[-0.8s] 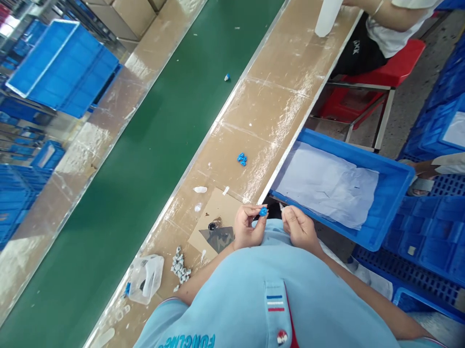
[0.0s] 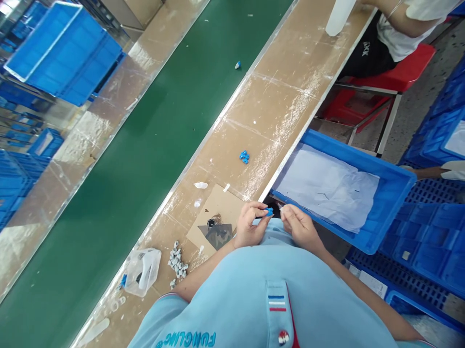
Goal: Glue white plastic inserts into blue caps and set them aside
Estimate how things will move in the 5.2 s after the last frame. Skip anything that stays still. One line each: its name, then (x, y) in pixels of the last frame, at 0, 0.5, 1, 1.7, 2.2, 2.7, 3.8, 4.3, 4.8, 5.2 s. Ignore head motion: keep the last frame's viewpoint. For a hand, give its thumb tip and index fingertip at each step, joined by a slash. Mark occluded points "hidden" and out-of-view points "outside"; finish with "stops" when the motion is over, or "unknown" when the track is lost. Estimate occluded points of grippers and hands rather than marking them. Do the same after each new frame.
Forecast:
small blue plastic cap: (270, 212) (269, 212) (269, 215) (268, 210) (264, 210) (247, 186) (230, 183) stops
small blue plastic cap: hidden hidden hidden hidden hidden hidden (262, 182) (271, 194) stops
small white-handled metal tool: (280, 207) (274, 215) (284, 207) (273, 212) (288, 201) (285, 198) (289, 194) (282, 197) (281, 201) (282, 202)
left hand: (269, 214)/(266, 216) (269, 215)/(267, 218) (267, 215)/(266, 220) (265, 213)/(268, 217) (263, 212)/(262, 216) (248, 191)/(250, 188) (262, 177)/(264, 178) (276, 199)/(275, 188) (282, 205)/(276, 192) (279, 202)/(273, 194)
right hand: (286, 204)/(286, 220) (274, 211)/(279, 228) (284, 206)/(287, 223) (272, 207)/(279, 223) (292, 199)/(293, 215) (286, 199)/(285, 211) (292, 194)/(289, 205) (285, 197)/(281, 206) (284, 202)/(281, 211) (285, 203)/(284, 215)

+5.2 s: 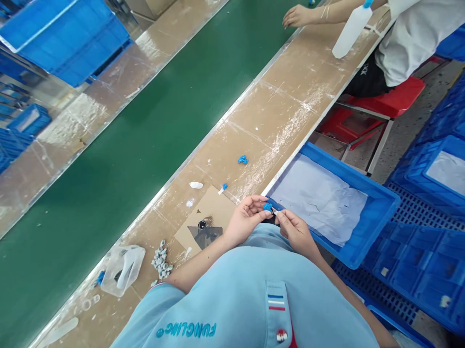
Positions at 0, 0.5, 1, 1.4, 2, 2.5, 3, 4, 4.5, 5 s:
small blue plastic cap: (267, 206) (269, 212) (268, 218) (271, 215) (270, 219) (268, 222) (269, 217) (268, 230) (269, 219) (269, 221)
small white-handled metal tool: (275, 212) (274, 217) (274, 221) (288, 213) (274, 222) (273, 226) (287, 216) (298, 213) (273, 222) (273, 222)
left hand: (273, 212)/(268, 202) (275, 220)/(268, 210) (276, 226)/(266, 216) (274, 223)/(265, 214) (277, 226)/(268, 217) (273, 228)/(264, 220) (274, 225)/(264, 216) (272, 232)/(262, 223) (276, 226)/(266, 217) (277, 229)/(266, 220)
right hand: (278, 213)/(276, 225) (275, 214)/(278, 229) (277, 219)/(279, 234) (293, 213)/(293, 228) (277, 220)/(278, 234) (276, 223)/(276, 239) (289, 215)/(289, 230) (293, 212)/(294, 228) (275, 218)/(277, 234) (276, 221)/(275, 237)

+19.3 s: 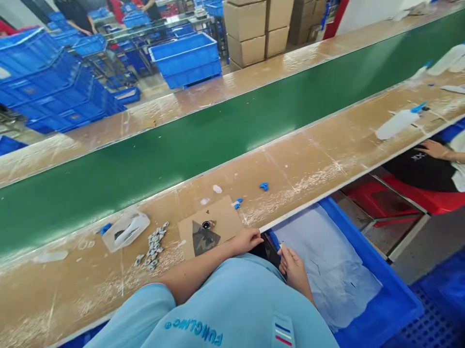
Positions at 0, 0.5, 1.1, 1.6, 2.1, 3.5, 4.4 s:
small blue plastic cap: (265, 188) (267, 186) (278, 194) (281, 214) (281, 225) (293, 260) (287, 270)
small white-handled metal tool: (280, 250) (296, 254) (306, 246) (279, 232) (276, 240) (281, 258) (319, 286)
left hand: (261, 241)/(257, 244) (263, 193)/(269, 190) (275, 201)/(276, 197) (278, 226)/(276, 222) (276, 239)/(274, 231) (282, 265)/(278, 252) (276, 272)/(271, 259)
right hand: (283, 245)/(279, 255) (298, 249)/(292, 260) (308, 243)/(300, 254) (284, 232)/(277, 244) (279, 236)/(273, 252) (286, 259)/(278, 273) (314, 279)/(304, 293)

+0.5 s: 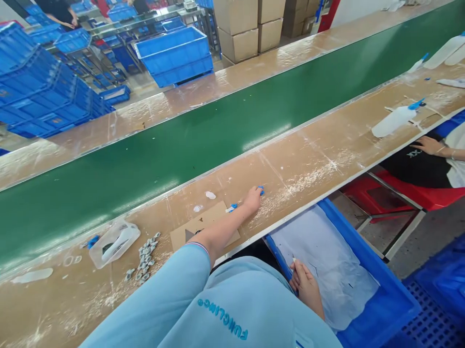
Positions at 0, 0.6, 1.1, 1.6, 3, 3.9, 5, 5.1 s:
small blue plastic cap: (262, 191) (273, 201) (273, 235) (274, 249) (287, 289) (281, 301) hidden hidden
small white-handled metal tool: (294, 263) (303, 255) (275, 244) (271, 253) (277, 272) (317, 300) (309, 303) (310, 303)
left hand: (259, 197)/(265, 194) (271, 206)/(272, 202) (273, 240)/(271, 232) (271, 254)/(269, 243) (278, 282)/(273, 266) (272, 290)/(266, 273) (257, 191)/(259, 188) (257, 190)/(259, 188)
right hand: (295, 258)/(289, 268) (305, 253)/(297, 263) (279, 245)/(273, 256) (274, 251)/(269, 265) (281, 275)/(274, 288) (312, 293)/(301, 306) (314, 301)/(299, 311) (314, 301)/(299, 311)

